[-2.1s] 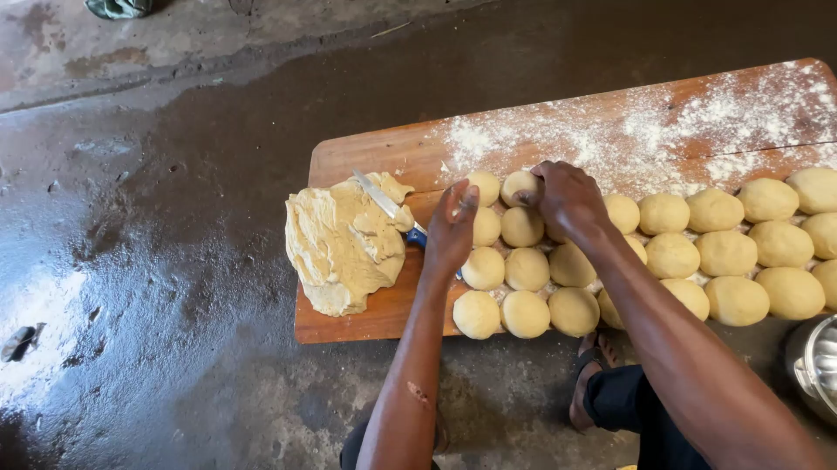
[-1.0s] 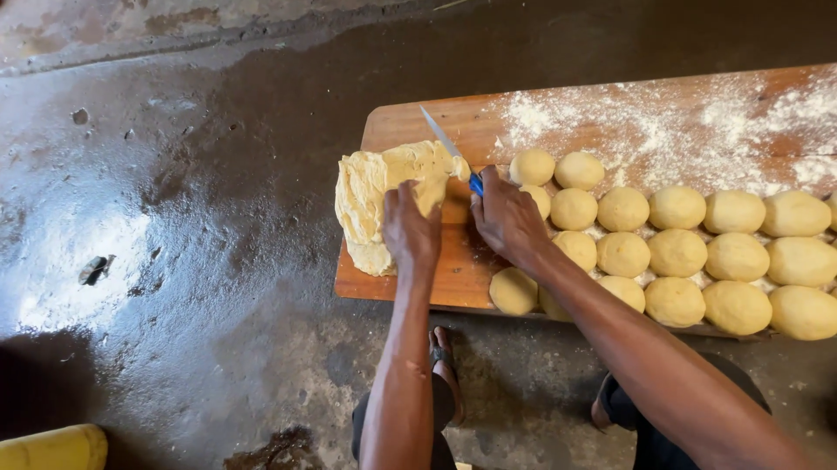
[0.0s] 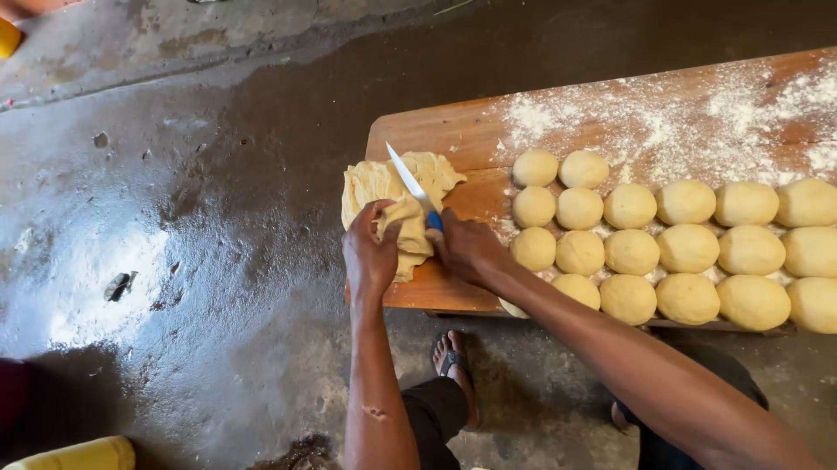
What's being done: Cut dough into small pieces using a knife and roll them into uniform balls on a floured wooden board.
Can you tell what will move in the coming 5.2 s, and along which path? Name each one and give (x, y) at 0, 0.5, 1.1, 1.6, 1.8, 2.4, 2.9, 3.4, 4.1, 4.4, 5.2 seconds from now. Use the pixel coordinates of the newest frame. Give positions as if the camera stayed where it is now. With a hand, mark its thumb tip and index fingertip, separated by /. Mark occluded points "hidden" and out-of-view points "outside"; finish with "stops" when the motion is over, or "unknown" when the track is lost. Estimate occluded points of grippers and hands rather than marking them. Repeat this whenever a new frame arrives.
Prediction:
blue-handled knife: (424, 198) (427, 229) (405, 244) (443, 213) stops
round dough ball: hidden (371, 214) (326, 230) (443, 212) (481, 190) (489, 187) (462, 183) (508, 182) (487, 188) (460, 187) (474, 188)
left hand: (399, 223)/(396, 203) (361, 219)/(354, 199) (306, 236)/(294, 221) (427, 192)/(409, 150) (471, 202)/(464, 176) (489, 192)/(477, 140) (463, 191)/(461, 159) (518, 195)/(495, 161) (493, 199)/(487, 170) (465, 191)/(458, 161) (474, 192)/(470, 161)
right hand: (429, 235)/(445, 234) (428, 266)/(447, 267) (416, 289)/(426, 269) (449, 221)/(450, 213) (477, 199)/(496, 176) (491, 206)/(500, 177) (488, 199)/(482, 192) (511, 185)/(524, 167) (489, 204)/(501, 180) (487, 201)/(481, 182) (482, 202)/(488, 169)

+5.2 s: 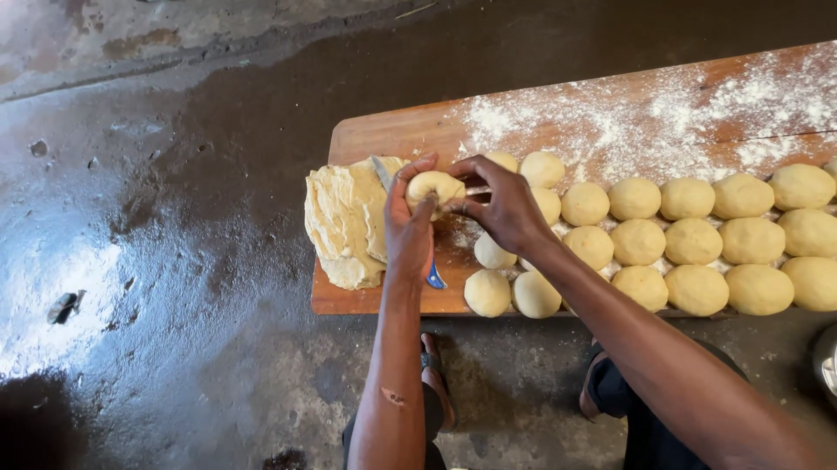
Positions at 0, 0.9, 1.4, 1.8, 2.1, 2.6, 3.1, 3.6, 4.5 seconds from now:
round dough ball: (434, 191) (433, 195) (372, 194) (331, 190) (388, 202) (424, 202) (408, 200) (411, 190) (387, 190)
left hand: (435, 194)/(429, 164) (441, 185)/(429, 171) (383, 191)/(365, 170) (330, 190)/(326, 178) (400, 200)/(399, 178) (424, 215)/(423, 181) (415, 202)/(418, 181) (418, 190)/(407, 168) (403, 190)/(388, 164)
right hand: (443, 204)/(448, 171) (449, 197)/(454, 186) (429, 247)/(410, 225) (387, 248)/(392, 239) (410, 185)/(403, 179) (436, 211)/(439, 194) (429, 205)/(432, 189) (431, 197)/(430, 182) (421, 208)/(423, 195)

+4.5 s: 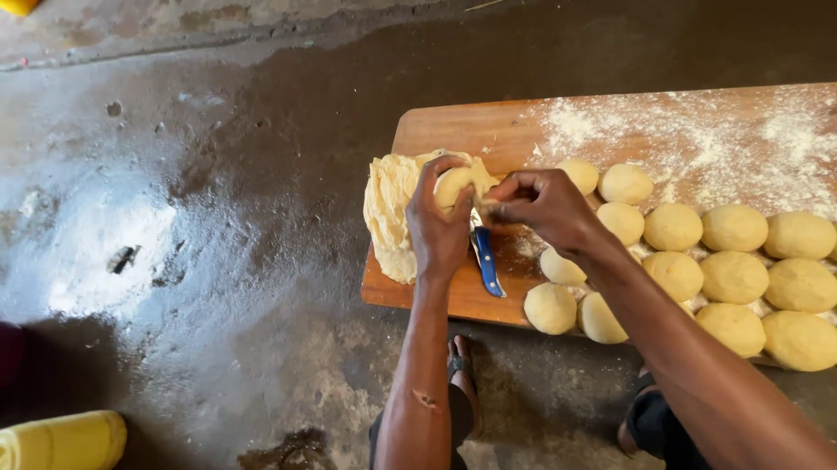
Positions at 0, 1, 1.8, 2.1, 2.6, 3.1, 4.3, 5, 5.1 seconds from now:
blue-handled knife: (476, 223) (476, 223) (476, 223) (476, 223) (476, 223) (476, 223) (484, 210) (471, 189) (466, 188)
large lump of dough: (403, 211) (403, 211) (403, 211) (403, 211) (403, 211) (403, 211) (403, 211) (413, 202) (415, 198)
round dough ball: (455, 188) (483, 184) (535, 186) (562, 174) (635, 161) (681, 186) stops
left hand: (472, 190)/(462, 161) (488, 195)/(484, 158) (537, 188)/(541, 161) (527, 171)/(530, 148) (583, 176)/(582, 151) (599, 197)/(605, 175) (377, 221)/(367, 212) (454, 267)/(426, 199) (440, 250)/(421, 195)
right hand: (489, 211)/(491, 197) (490, 200)/(502, 180) (549, 203)/(554, 178) (556, 190)/(572, 164) (616, 181)/(642, 140) (681, 196)/(682, 172) (494, 245)/(504, 217) (443, 224)/(446, 217) (456, 229)/(452, 214)

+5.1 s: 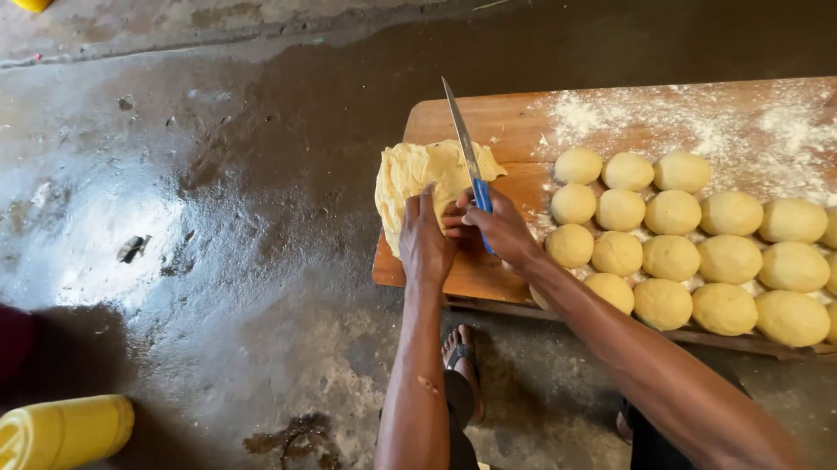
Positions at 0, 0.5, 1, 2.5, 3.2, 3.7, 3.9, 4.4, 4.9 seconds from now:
blue-handled knife: (476, 175) (455, 189) (451, 221) (488, 208) stops
round dough ball: hidden hidden (397, 215) (516, 179) (505, 176) (482, 185) (475, 182) (503, 180) (460, 181)
left hand: (448, 237)/(431, 184) (426, 214)/(424, 195) (389, 209)/(384, 192) (520, 182)/(509, 157) (501, 188)/(512, 153) (496, 196)/(492, 172) (470, 204)/(475, 145) (496, 186)/(494, 147) (463, 178)/(455, 148)
right hand: (465, 215)/(461, 201) (457, 214)/(472, 227) (455, 255)/(464, 267) (518, 184)/(533, 165) (507, 198)/(522, 197) (495, 210)/(496, 176) (501, 196)/(502, 178) (509, 190)/(528, 182) (480, 199)/(481, 187)

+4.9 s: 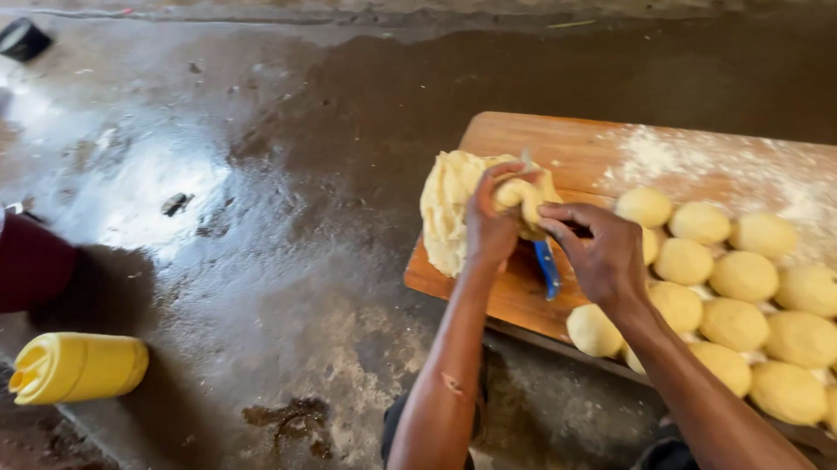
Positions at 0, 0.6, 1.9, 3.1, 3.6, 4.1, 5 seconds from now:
round dough ball: (521, 200) (546, 202) (481, 190) (581, 209) (566, 202) (574, 201) (548, 212)
left hand: (523, 197)/(522, 165) (560, 205)/(543, 179) (486, 187)/(477, 163) (589, 212)/(584, 187) (574, 202)/(568, 180) (589, 199)/(584, 171) (547, 215)/(564, 193)
right hand: (539, 223)/(542, 210) (562, 223)/(564, 192) (556, 226)/(542, 200) (586, 212)/(591, 194) (576, 219)/(586, 197) (583, 218)/(596, 197) (570, 224)/(576, 208)

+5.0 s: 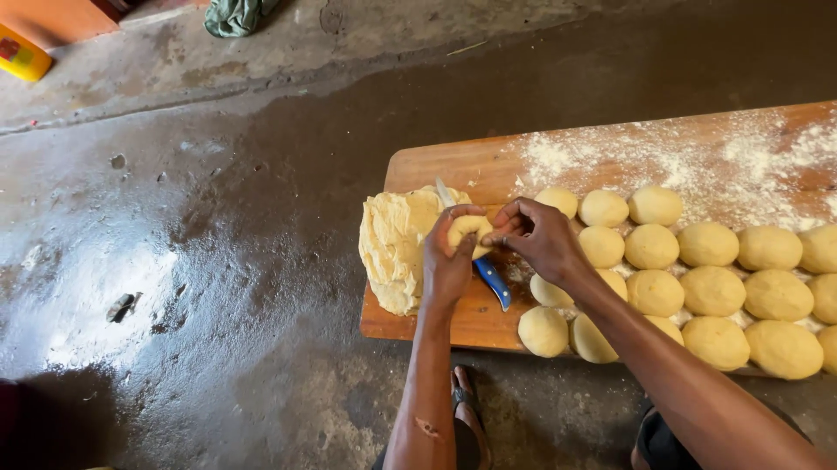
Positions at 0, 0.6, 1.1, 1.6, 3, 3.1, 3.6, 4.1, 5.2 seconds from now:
blue-handled knife: (475, 253) (475, 253) (475, 253) (475, 253) (475, 253) (475, 253) (475, 253) (475, 253) (478, 225)
round dough ball: (469, 234) (475, 224) (481, 221) (494, 211) (703, 179) (727, 180) (700, 205) stops
left hand: (470, 237)/(478, 214) (477, 228)/(486, 203) (480, 217)/(472, 189) (495, 215)/(486, 183) (596, 191)/(594, 168) (586, 197)/(586, 181) (553, 196)/(552, 186) (529, 193)/(528, 188) (421, 282)/(382, 262)
right hand: (491, 240)/(493, 224) (497, 232)/(502, 221) (506, 231)/(509, 203) (500, 226)/(512, 197) (688, 195)/(714, 169) (714, 191)/(737, 172) (706, 208)/(716, 185) (691, 208)/(733, 171) (487, 254)/(494, 237)

